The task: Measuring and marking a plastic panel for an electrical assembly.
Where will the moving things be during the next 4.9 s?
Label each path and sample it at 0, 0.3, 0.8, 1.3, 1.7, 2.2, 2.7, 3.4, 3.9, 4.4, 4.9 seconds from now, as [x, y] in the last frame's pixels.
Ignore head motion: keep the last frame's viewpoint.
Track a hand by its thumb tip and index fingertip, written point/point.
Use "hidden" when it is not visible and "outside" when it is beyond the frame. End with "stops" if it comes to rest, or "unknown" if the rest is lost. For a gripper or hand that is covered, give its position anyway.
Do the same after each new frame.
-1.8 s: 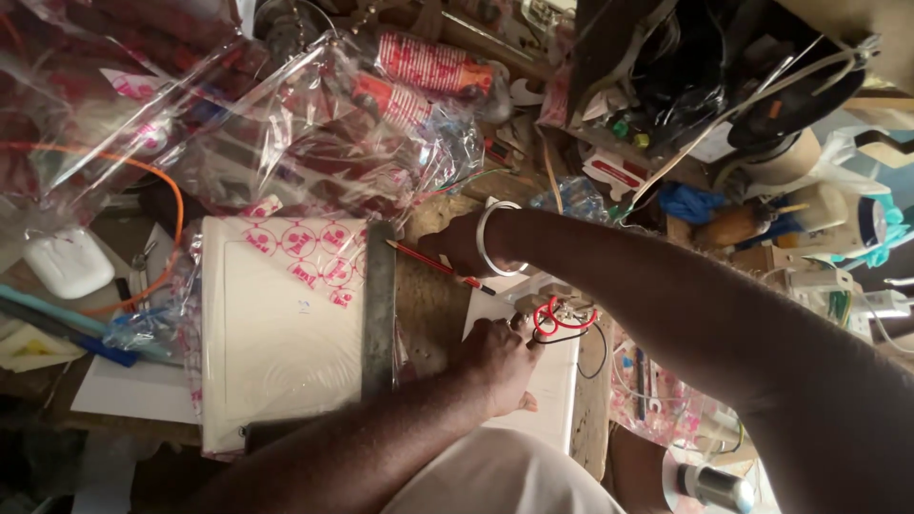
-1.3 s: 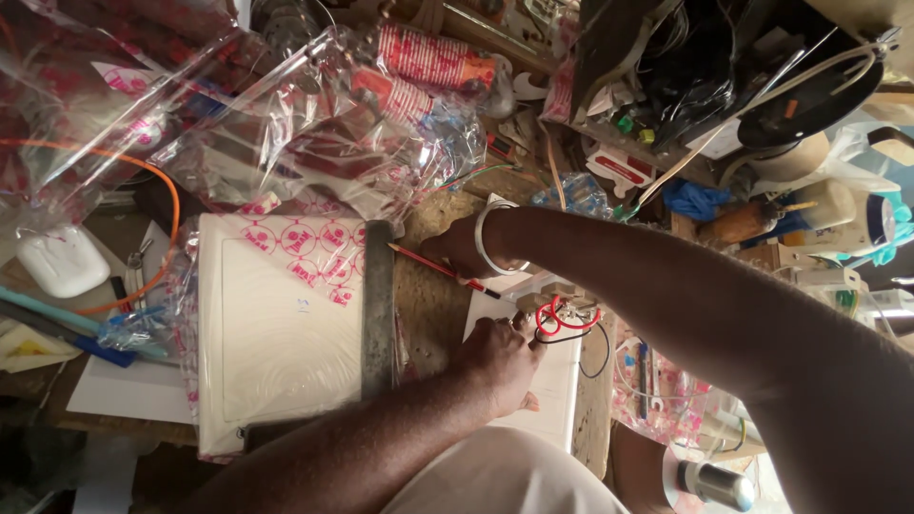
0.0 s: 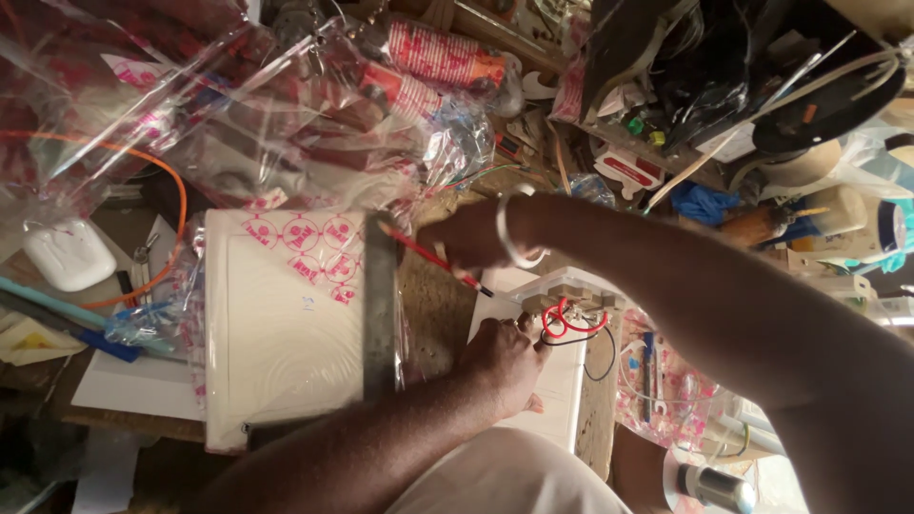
red pencil with black end: [436, 258] [702, 221] [666, 358] [638, 352] [640, 364] [708, 396] [666, 369] [641, 375] [634, 376] [636, 377] [668, 405]
white socket plate with red and black wires: [567, 298] [565, 300] [575, 308] [577, 315] stops
left hand: [533, 414]/[533, 335] [534, 418]/[538, 334] [539, 426]/[541, 349] [541, 431]/[546, 352] [543, 430]/[546, 353] [543, 430]/[551, 350] [541, 431]/[550, 349] [539, 429]/[547, 348] stops
right hand: [452, 270]/[433, 254] [679, 291]/[686, 255] [658, 353]/[660, 356] [615, 341]/[605, 344] [636, 373]/[648, 357] [709, 397]/[709, 388] [636, 376]/[635, 372] [591, 348]/[592, 348] [588, 349]/[588, 348] [588, 351]/[589, 349] [625, 377]/[625, 374]

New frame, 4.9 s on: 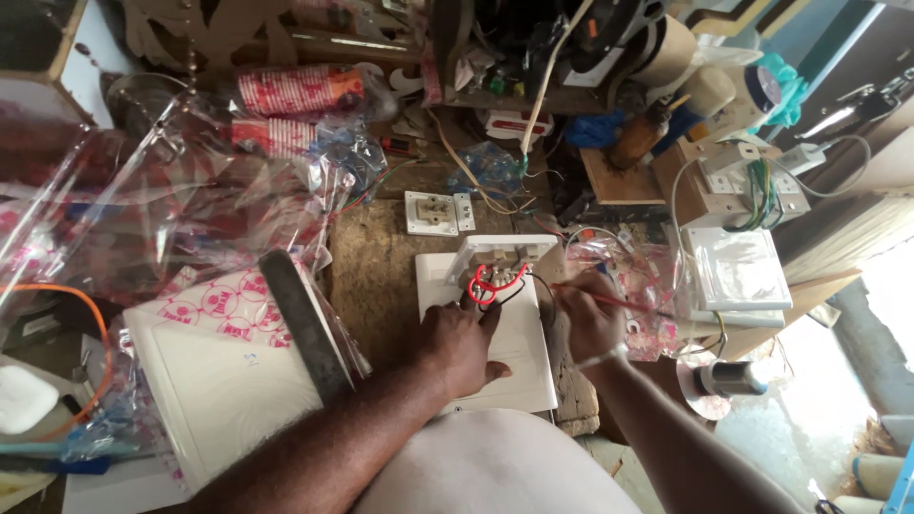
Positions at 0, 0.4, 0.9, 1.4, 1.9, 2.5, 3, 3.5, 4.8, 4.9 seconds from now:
red pencil with black end: [611, 301] [557, 364] [498, 337] [492, 335] [493, 333] [531, 355] [558, 217] [508, 237] [515, 355] [496, 370]
white socket plate with red and black wires: [503, 263] [507, 258] [509, 262] [508, 263] [508, 262] [511, 262] [499, 288] [480, 270] [315, 258] [315, 258]
bare white plastic panel: [486, 333] [486, 333] [486, 333] [486, 333] [486, 333] [486, 333] [486, 333] [486, 333] [461, 344] [448, 355]
dark metal try square: [307, 330] [307, 330] [307, 330] [307, 330] [307, 330] [307, 330] [307, 330] [307, 330] [345, 375] [375, 384]
left hand: [508, 374]/[487, 305] [511, 385]/[487, 310] [505, 373]/[486, 342] [503, 368]/[489, 345] [503, 381]/[482, 342] [511, 393]/[471, 329] [506, 392]/[478, 298] [496, 393]/[476, 318] [404, 513]/[376, 470] outside/[398, 469]
right hand: [568, 294]/[567, 291] [525, 342]/[523, 329] [481, 326]/[476, 304] [477, 325]/[470, 304] [476, 324]/[469, 305] [514, 341]/[505, 334] [552, 243]/[545, 213] [502, 271]/[492, 252] [499, 442]/[495, 351] [487, 453]/[480, 364]

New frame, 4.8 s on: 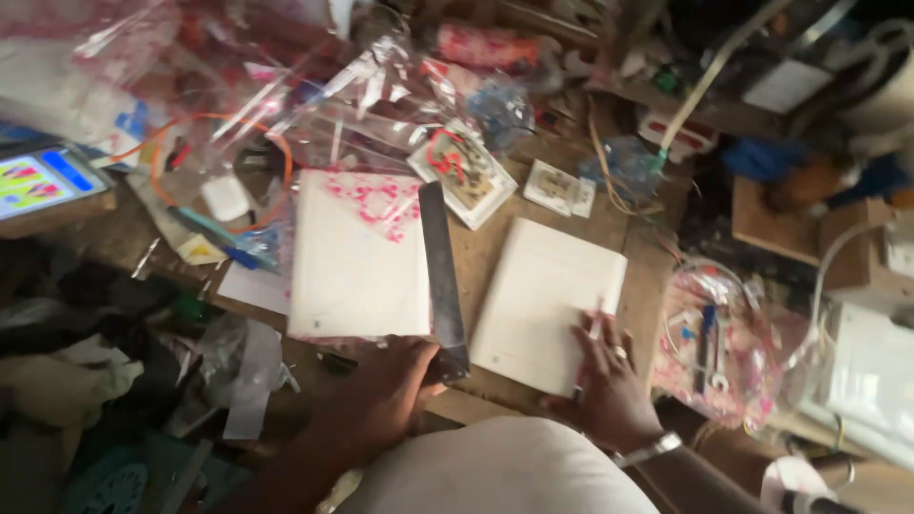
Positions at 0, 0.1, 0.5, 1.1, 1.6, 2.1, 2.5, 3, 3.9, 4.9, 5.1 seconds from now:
red pencil with black end: [594, 336] [569, 340] [560, 327] [562, 344] [566, 341] [570, 338] [599, 365] [592, 378] [584, 354] [570, 250] [612, 264]
bare white plastic panel: [548, 306] [533, 308] [511, 301] [513, 303] [512, 303] [511, 301] [511, 300] [511, 300] [511, 300] [507, 306] [528, 309]
dark metal try square: [443, 278] [459, 300] [490, 325] [510, 324] [505, 323] [506, 323] [507, 321] [503, 320] [502, 320] [456, 299] [439, 283]
left hand: [440, 390]/[435, 347] [453, 405]/[450, 361] [467, 410]/[487, 374] [491, 369]/[517, 346] [480, 369]/[514, 346] [476, 377]/[513, 346] [473, 366]/[515, 344] [473, 374]/[514, 345] [475, 379]/[515, 343] [462, 402]/[477, 347] [453, 372]/[464, 331]
right hand: [540, 401]/[577, 324] [526, 404]/[557, 326] [537, 397]/[546, 325] [539, 400]/[547, 334] [543, 401]/[550, 332] [555, 381]/[554, 331] [590, 362]/[578, 346] [574, 373]/[572, 360] [566, 340]/[577, 354] [551, 265]/[556, 246] [587, 283]/[600, 273]

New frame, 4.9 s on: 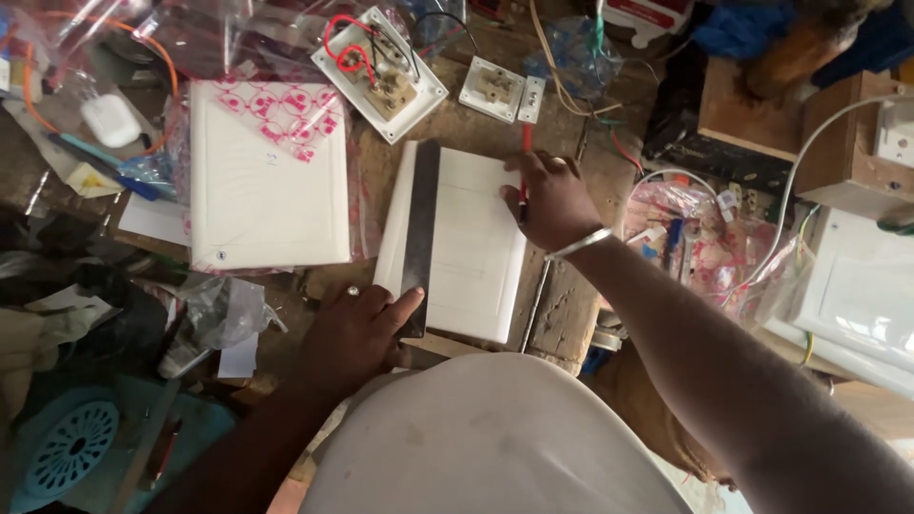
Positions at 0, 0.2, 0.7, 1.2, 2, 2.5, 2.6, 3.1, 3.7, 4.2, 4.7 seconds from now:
red pencil with black end: [526, 168] [574, 180] [624, 290] [523, 269] [512, 288] [516, 285] [516, 284] [547, 299] [540, 313] [524, 301] [524, 287]
bare white plastic panel: [454, 241] [474, 243] [468, 221] [448, 217] [440, 232] stops
dark metal try square: [420, 236] [396, 221] [367, 180] [415, 234] [458, 247] stops
left hand: [408, 348]/[414, 290] [394, 319]/[393, 275] [382, 279]/[376, 241] [387, 331]/[416, 287] [430, 329]/[454, 291] [433, 327]/[457, 292] [435, 327]/[455, 291] [429, 324]/[454, 291] [424, 322]/[454, 291] [424, 330]/[452, 292] [417, 324]/[453, 291]
right hand: [505, 189]/[510, 165] [545, 206]/[562, 193] [598, 294]/[604, 287] [485, 305]/[506, 262] [474, 325]/[497, 287] [504, 302]/[499, 279] [505, 300]/[498, 277] [537, 298]/[528, 282] [523, 312]/[519, 300] [505, 291]/[502, 282] [499, 268]/[510, 274]

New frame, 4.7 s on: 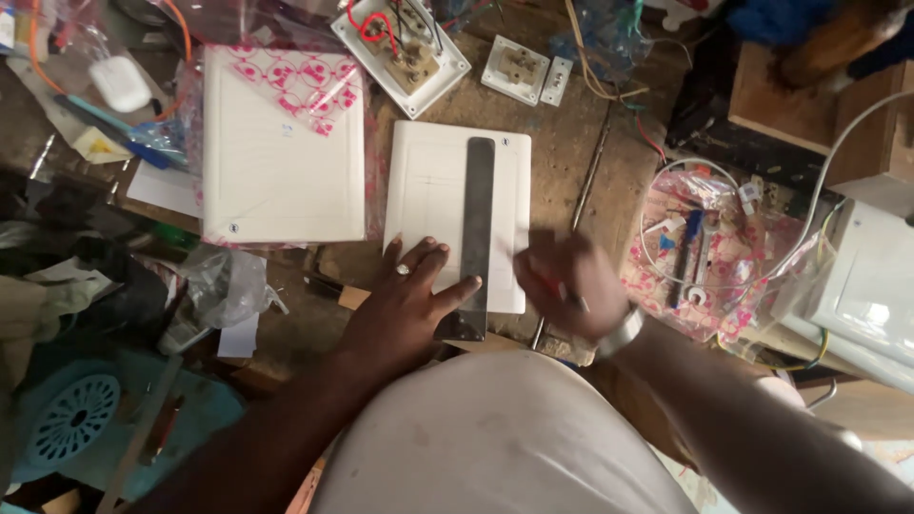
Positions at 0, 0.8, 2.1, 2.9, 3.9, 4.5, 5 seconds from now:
red pencil with black end: [546, 280] [600, 273] [510, 258] stops
dark metal try square: [476, 236] [382, 199] [288, 89] [294, 100] [294, 109] stops
left hand: [433, 314]/[471, 282] [366, 287]/[371, 238] [331, 197]/[304, 159] stops
right hand: [521, 260]/[532, 266] [568, 264]/[565, 247] [468, 259]/[461, 257] [468, 264]/[461, 263] stops

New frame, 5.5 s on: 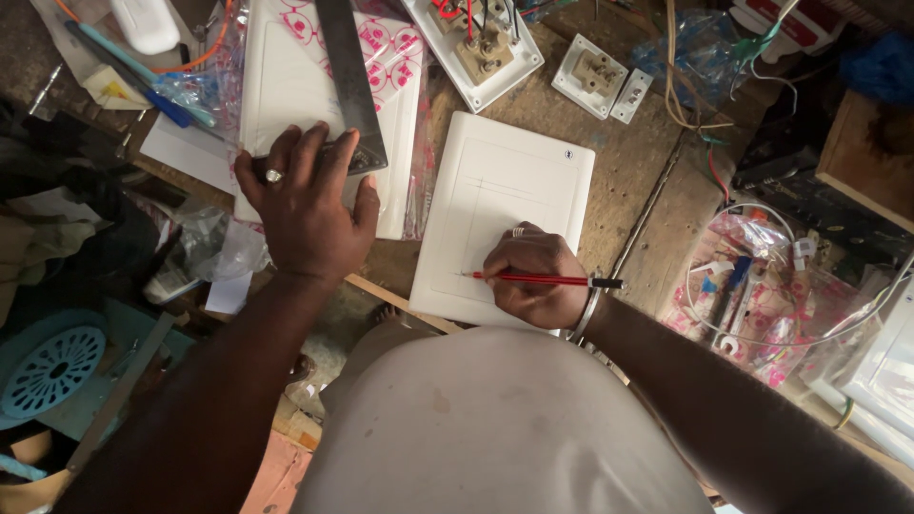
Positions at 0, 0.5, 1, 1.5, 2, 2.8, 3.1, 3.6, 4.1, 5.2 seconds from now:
red pencil with black end: [543, 278] [570, 246] [567, 204] [560, 206] [558, 209] [559, 210] [559, 211] [560, 212] [560, 212] [719, 225]
bare white plastic panel: [503, 221] [503, 221] [503, 221] [503, 221] [503, 221] [503, 221] [503, 221] [503, 221] [503, 221] [575, 195]
right hand: [498, 276]/[495, 281] [513, 248]/[504, 255] [520, 200]/[518, 191] [512, 201]/[510, 190] [511, 201]/[509, 192] [517, 197]/[511, 191] [515, 198]/[513, 189] [518, 194]/[515, 187] [518, 195]/[515, 188] [692, 192]/[698, 197]

